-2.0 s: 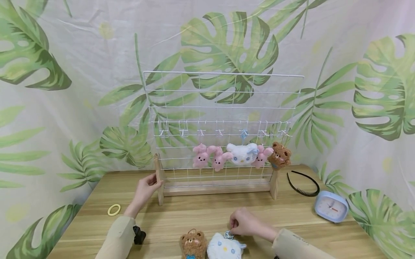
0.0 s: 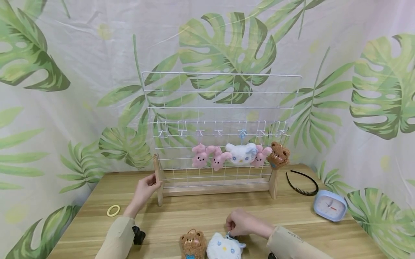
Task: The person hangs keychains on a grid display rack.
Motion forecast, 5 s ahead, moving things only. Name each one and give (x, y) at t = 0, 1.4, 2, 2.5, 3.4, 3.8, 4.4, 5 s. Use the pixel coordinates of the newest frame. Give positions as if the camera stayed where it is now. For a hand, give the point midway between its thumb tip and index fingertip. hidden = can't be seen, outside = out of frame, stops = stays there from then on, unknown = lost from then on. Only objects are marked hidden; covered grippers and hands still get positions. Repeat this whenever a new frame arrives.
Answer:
white cat plush keychain: (224, 248) (227, 238) (209, 193) (189, 175) (179, 159) stops
right hand: (223, 230) (219, 212) (200, 167) (181, 146) (172, 133) (174, 132) (177, 145) (187, 216)

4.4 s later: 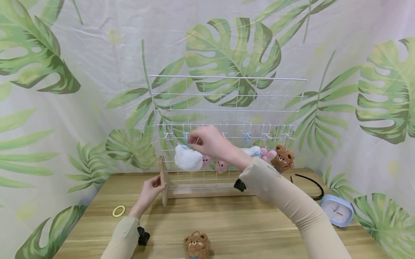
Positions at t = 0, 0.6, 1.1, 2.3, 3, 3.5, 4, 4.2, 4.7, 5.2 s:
brown bear plush keychain: (196, 246) (196, 246) (196, 246) (198, 237) (184, 184) (169, 167) (169, 158) stops
right hand: (183, 147) (191, 218) (193, 226) (191, 207) (176, 159) (161, 138) (162, 132) (163, 133) (168, 137) (198, 169)

